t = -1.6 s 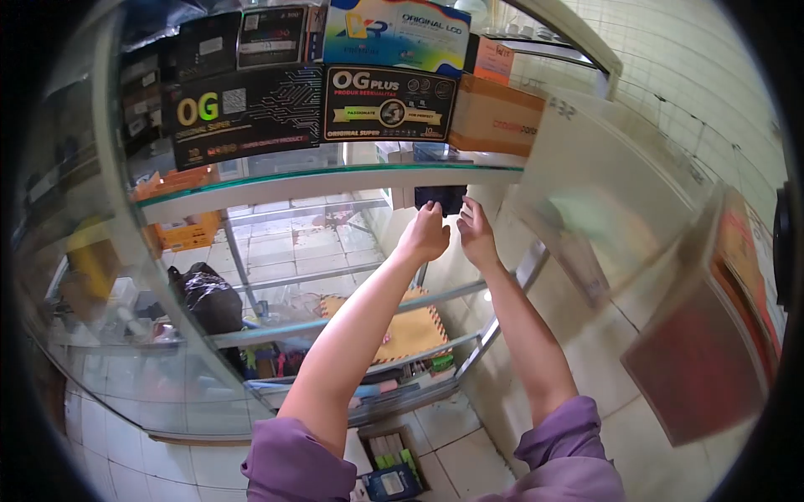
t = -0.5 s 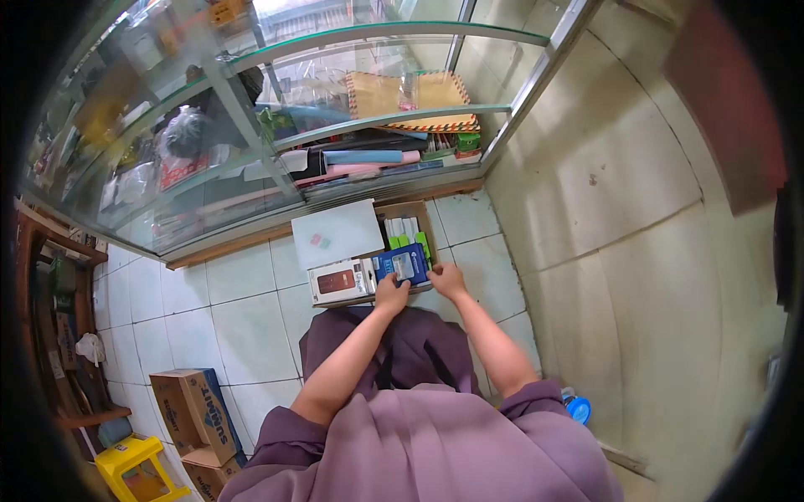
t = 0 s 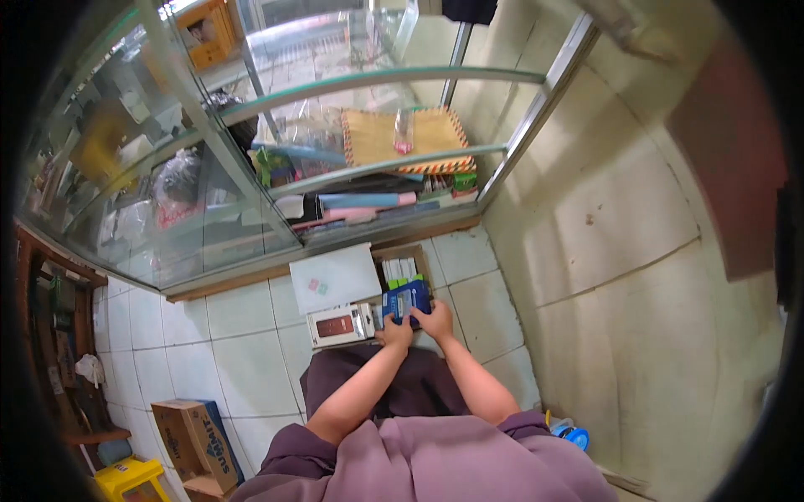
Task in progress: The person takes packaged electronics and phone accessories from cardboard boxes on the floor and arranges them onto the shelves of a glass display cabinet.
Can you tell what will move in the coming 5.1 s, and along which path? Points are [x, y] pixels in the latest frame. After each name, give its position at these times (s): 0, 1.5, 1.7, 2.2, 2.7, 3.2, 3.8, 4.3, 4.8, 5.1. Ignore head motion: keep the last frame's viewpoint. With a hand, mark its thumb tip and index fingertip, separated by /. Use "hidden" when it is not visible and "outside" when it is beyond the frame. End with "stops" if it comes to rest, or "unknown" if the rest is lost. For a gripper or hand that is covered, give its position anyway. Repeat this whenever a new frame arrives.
stack of blue product boxes: [406, 302] outside outside outside outside outside outside [481, 6] outside outside
left hand: [410, 317]/[389, 320] outside outside outside outside outside outside outside outside outside
right hand: [411, 310]/[428, 309] outside outside outside outside outside outside outside [446, 4]/outside [434, 8]/outside

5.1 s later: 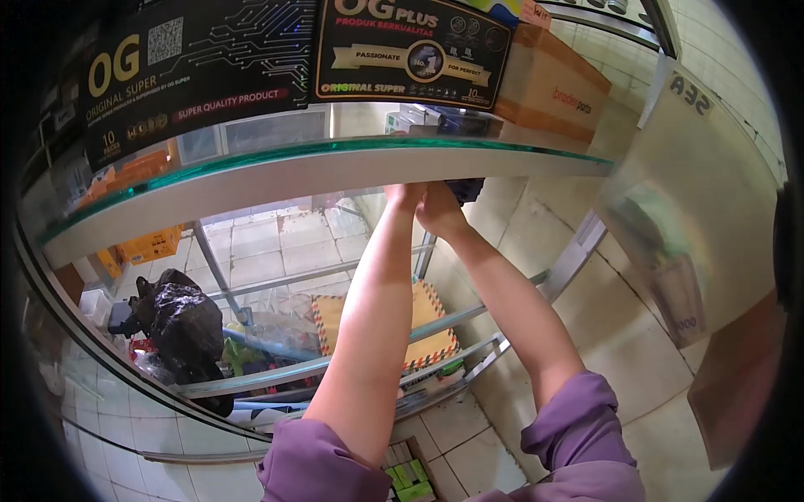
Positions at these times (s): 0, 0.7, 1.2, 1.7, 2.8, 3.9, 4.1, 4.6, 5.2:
stack of white boxes with red picture: hidden outside outside outside outside [382, 192] [380, 192] [378, 193] [388, 168]
left hand: [430, 156]/[417, 146] [440, 337]/[436, 302] outside outside outside [371, 208]/[356, 171] [374, 186]/[365, 159] [391, 207]/[368, 176] [383, 485]/[359, 440]
right hand: [419, 195]/[415, 168] [435, 332]/[436, 297] outside outside outside [397, 213]/[400, 184] [395, 182]/[400, 172] [377, 205]/[389, 173] [426, 443]/[425, 403]

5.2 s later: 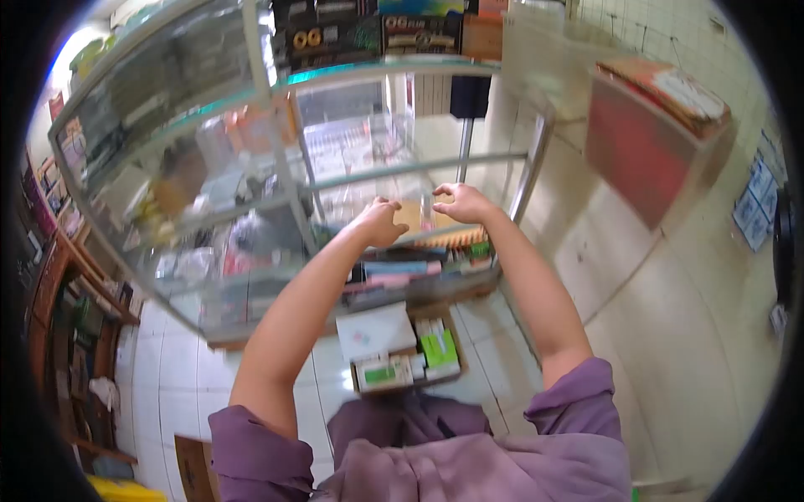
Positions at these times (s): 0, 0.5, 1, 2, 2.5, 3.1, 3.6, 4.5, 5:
white box with green label: [383, 373] [383, 373] [383, 354] [408, 160] [398, 96] [407, 80] [405, 97] stops
left hand: [407, 231]/[397, 207] [380, 370]/[371, 359] [389, 371]/[368, 371] [404, 191]/[400, 165] [402, 117]/[391, 103] [413, 97]/[407, 92] [409, 149]/[407, 139] [341, 350]/[336, 352] [353, 344]/[344, 344]
right hand: [434, 209]/[437, 194] [422, 355]/[426, 352] [400, 367]/[409, 365] [409, 208]/[426, 163] [406, 115]/[409, 111] [411, 105]/[412, 102] [415, 145]/[418, 139] [417, 344]/[419, 343] [402, 335]/[408, 329]

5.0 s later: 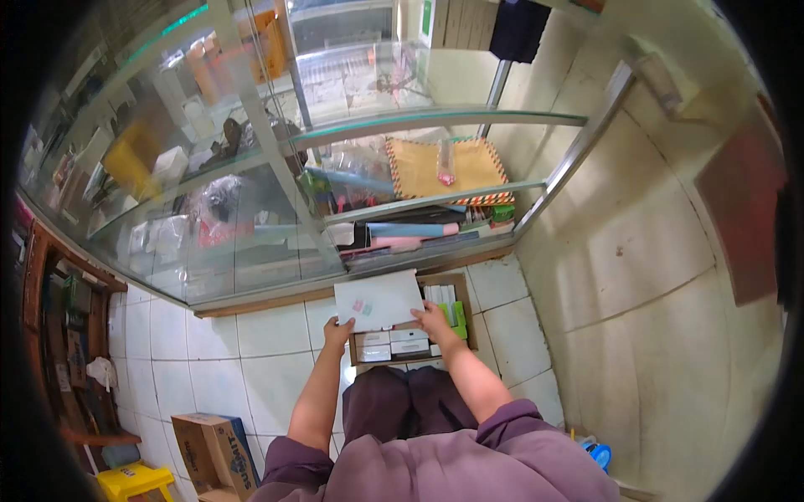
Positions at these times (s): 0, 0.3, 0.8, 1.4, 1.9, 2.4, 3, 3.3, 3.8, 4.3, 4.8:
flat white cardboard lid: [378, 301] [406, 296] [527, 121] [521, 80] [504, 73] stops
green and white box: [455, 329] [455, 329] [455, 329] [455, 329] [455, 329] [455, 329] [450, 330] [458, 336] [499, 288] [421, 58] [421, 37]
left hand: [354, 320]/[343, 317] [367, 324]/[365, 316] [500, 134]/[473, 115] [503, 84]/[484, 81] [488, 188]/[481, 170] [390, 360]/[387, 351] [439, 337]/[442, 329] [446, 347]/[447, 328] [485, 349]/[484, 286] [438, 97]/[407, 62] [421, 46]/[421, 29]
right hand: [410, 311]/[417, 301] [453, 311]/[453, 302] [592, 152]/[590, 148] [558, 99]/[561, 98] [530, 228]/[527, 220] [457, 344]/[456, 336] [459, 329]/[458, 327] [470, 338]/[467, 327] [544, 294]/[539, 257] [452, 103]/[457, 74] [435, 38]/[438, 34]

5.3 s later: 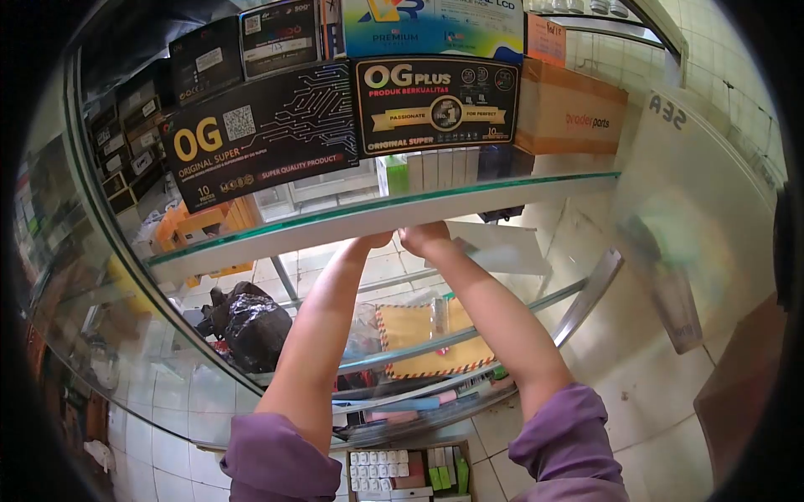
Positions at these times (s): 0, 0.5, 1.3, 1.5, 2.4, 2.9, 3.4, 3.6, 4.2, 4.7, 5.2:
white product box: [453, 501] [453, 501] [453, 501] [450, 500] [446, 488] [351, 330] [378, 201] [378, 183] [378, 190] stops
left hand: [400, 221]/[396, 203] [422, 374]/[392, 324] outside outside/[440, 500] outside/[424, 492] [367, 411]/[308, 391] [393, 216]/[376, 202] [385, 195]/[379, 193] [396, 339]/[381, 305] outside [446, 486]/[428, 479]
right hand: [399, 226]/[403, 214] [452, 387]/[452, 376] [470, 500]/[468, 496] [464, 497]/[462, 495] [476, 493]/[481, 471] [360, 409]/[372, 359] [394, 223]/[394, 216] [396, 207]/[400, 196] [424, 350]/[426, 343] outside/[476, 497] [462, 490]/[465, 488]

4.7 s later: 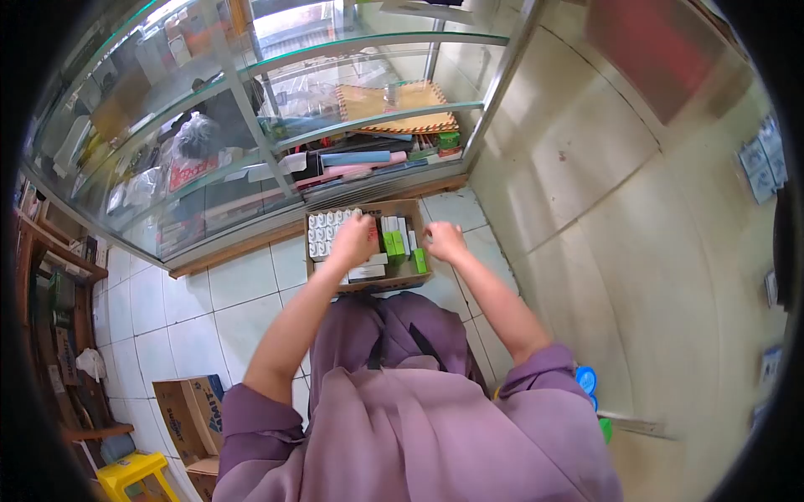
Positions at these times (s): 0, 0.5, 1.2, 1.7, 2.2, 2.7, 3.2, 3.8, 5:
bunch of lime green boxes: [397, 243] [395, 243] [406, 232] [389, 172] [367, 169] [365, 177] [337, 42] [327, 1] outside
left hand: [372, 239]/[371, 225] [398, 242]/[380, 234] [403, 219]/[379, 217] [389, 175]/[355, 164] [324, 138]/[306, 137] [341, 162]/[321, 161] [349, 50]/[285, 31] [324, 0]/outside outside
right hand: [426, 242]/[426, 236] [414, 251]/[417, 249] [424, 231]/[433, 222] [403, 170]/[417, 161] [374, 153]/[367, 125] [344, 143]/[365, 119] [341, 71]/[361, 26] outside [331, 10]/[326, 1]

